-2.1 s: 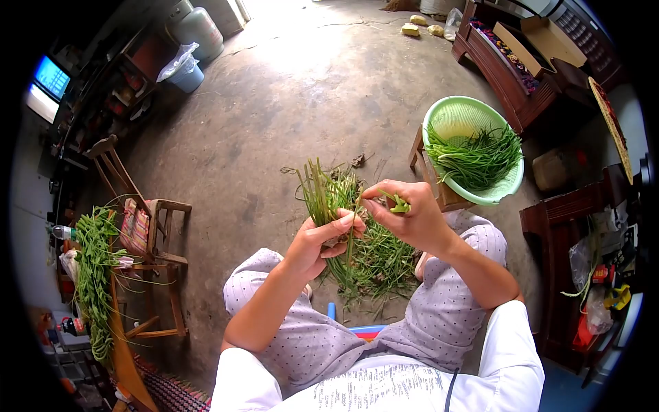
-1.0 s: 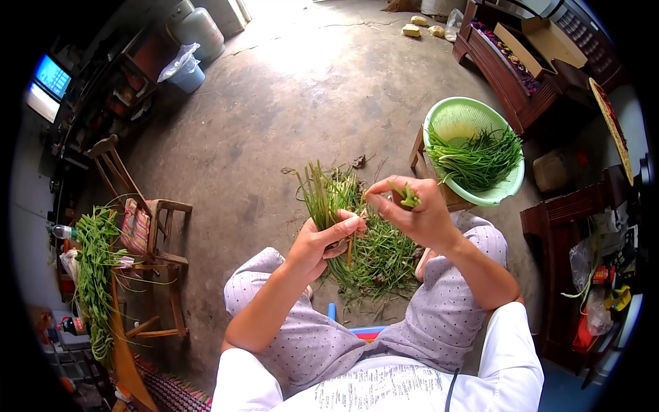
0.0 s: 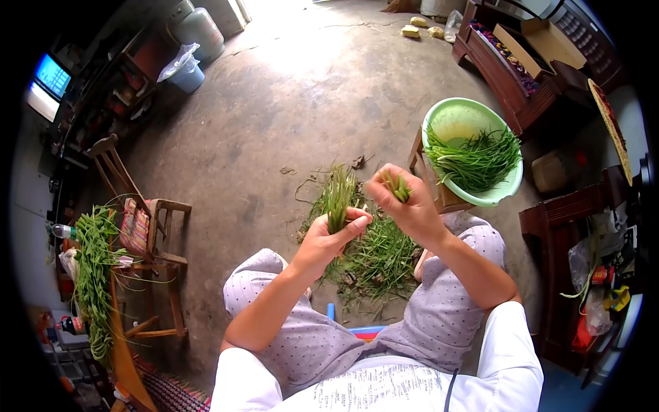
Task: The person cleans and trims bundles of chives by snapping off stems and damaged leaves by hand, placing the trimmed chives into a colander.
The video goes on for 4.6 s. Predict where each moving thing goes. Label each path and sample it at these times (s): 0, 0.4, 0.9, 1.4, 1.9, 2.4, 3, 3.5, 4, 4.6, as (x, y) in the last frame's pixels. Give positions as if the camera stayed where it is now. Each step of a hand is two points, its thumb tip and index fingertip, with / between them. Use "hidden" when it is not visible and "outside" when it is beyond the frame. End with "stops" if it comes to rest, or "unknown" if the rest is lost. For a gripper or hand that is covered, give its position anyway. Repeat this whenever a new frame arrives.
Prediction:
bunch of untrimmed chives: (336, 216) (315, 208) (262, 202) (330, 213) (321, 215) (329, 218) stops
bunch of trimmed chives: (398, 194) (405, 203) (423, 195) (402, 205) (415, 189) (400, 198) (400, 198) (405, 197) (405, 200) (402, 203)
left hand: (363, 221)/(367, 218) (328, 195)/(342, 198) (249, 177)/(263, 175) (360, 212)/(359, 211) (351, 216)/(350, 215) (356, 219)/(360, 220) (358, 224)/(358, 224) (359, 225)/(362, 224) (358, 224)/(359, 228) (358, 224)/(362, 223)
right hand: (371, 189)/(369, 187) (377, 181)/(369, 184) (444, 144)/(428, 148) (376, 182)/(369, 182) (381, 183)/(382, 184) (366, 208)/(361, 206) (374, 204)/(377, 205) (371, 209)/(373, 205) (372, 212)/(371, 212) (371, 213)/(368, 214)

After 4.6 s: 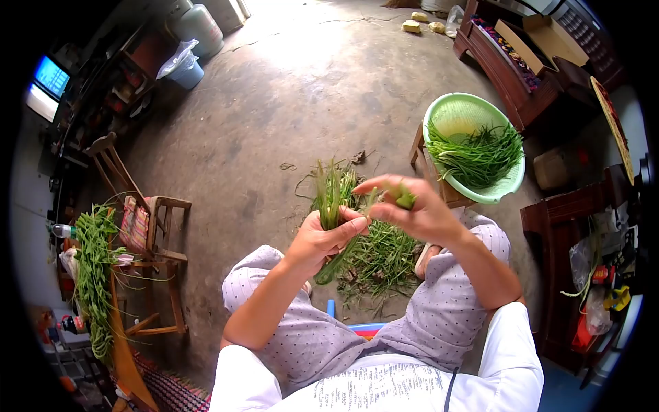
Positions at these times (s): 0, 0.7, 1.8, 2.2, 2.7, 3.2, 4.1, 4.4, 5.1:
bunch of untrimmed chives: (329, 216) (280, 202) (335, 214) (302, 211) (294, 205) (344, 211) (285, 203) (310, 208) (318, 216)
bunch of trimmed chives: (405, 200) (470, 177) (445, 174) (461, 169) (471, 165) (395, 198) (440, 186) (424, 197) (395, 198)
left hand: (359, 222)/(363, 220) (285, 180)/(294, 179) (357, 222)/(358, 228) (327, 209)/(324, 211) (315, 199)/(321, 200) (351, 215)/(364, 214) (268, 179)/(279, 179) (329, 194)/(332, 192) (348, 210)/(346, 205)
right hand: (373, 210)/(370, 211) (527, 131)/(507, 154) (481, 115)/(466, 136) (511, 116)/(497, 131) (528, 115)/(519, 138) (362, 195)/(361, 197) (490, 152)/(478, 144) (405, 168)/(393, 173) (363, 205)/(366, 203)

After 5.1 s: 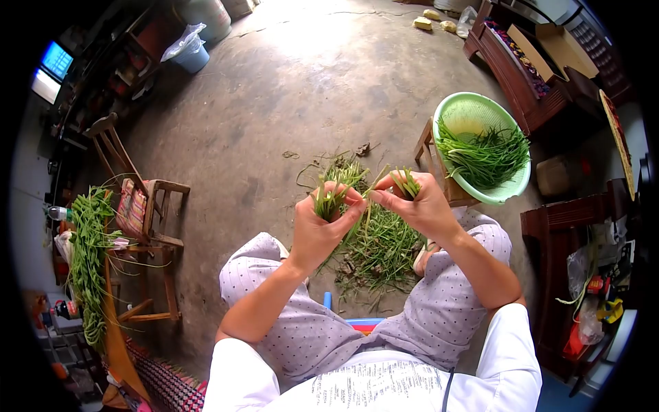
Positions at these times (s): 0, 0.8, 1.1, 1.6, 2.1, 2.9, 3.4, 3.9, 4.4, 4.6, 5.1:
bunch of untrimmed chives: (327, 206) (331, 204) (333, 206) (328, 208) (340, 211) (338, 214) (340, 213) (343, 213) (340, 210) stops
bunch of trimmed chives: (408, 192) (428, 198) (410, 191) (448, 173) (418, 195) (438, 184) (448, 182) (422, 196) (420, 191) (419, 194) (423, 190)
left hand: (359, 202)/(356, 196) (366, 208)/(363, 204) (366, 210)/(366, 208) (360, 210)/(361, 212) (369, 217)/(374, 208) (364, 215)/(374, 218) (367, 216)/(375, 221) (374, 217)/(381, 209) (362, 201)/(379, 212) (355, 203)/(364, 227) (361, 202)/(375, 212)
right hand: (375, 196)/(377, 195) (406, 176)/(402, 178) (379, 200)/(381, 192) (417, 166)/(417, 167) (381, 203)/(382, 201) (409, 178)/(403, 173) (417, 167)/(413, 152) (390, 190)/(406, 207) (387, 184)/(380, 185) (384, 198)/(381, 193) (386, 194)/(386, 185)

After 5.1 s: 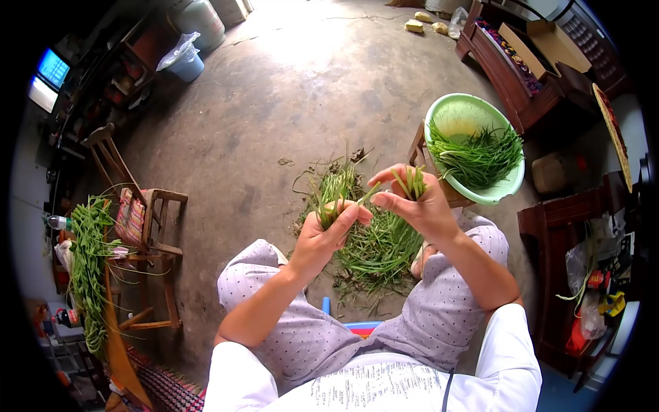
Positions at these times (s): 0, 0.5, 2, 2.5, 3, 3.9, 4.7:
bunch of untrimmed chives: (328, 217) (329, 219) (333, 219) (305, 208) (331, 218) (326, 210) (324, 210)
bunch of trimmed chives: (412, 193) (408, 194) (411, 193) (456, 177) (421, 183) (408, 190) (403, 203)
left hand: (351, 207)/(366, 216) (357, 208)/(370, 217) (350, 205)/(368, 222) (316, 197)/(324, 206) (344, 216)/(370, 210) (358, 208)/(360, 204) (357, 209)/(359, 207)
right hand: (375, 198)/(375, 189) (371, 198)/(373, 200) (373, 202)/(365, 200) (497, 123)/(481, 130) (417, 157)/(406, 166) (376, 191)/(376, 190) (382, 203)/(380, 193)

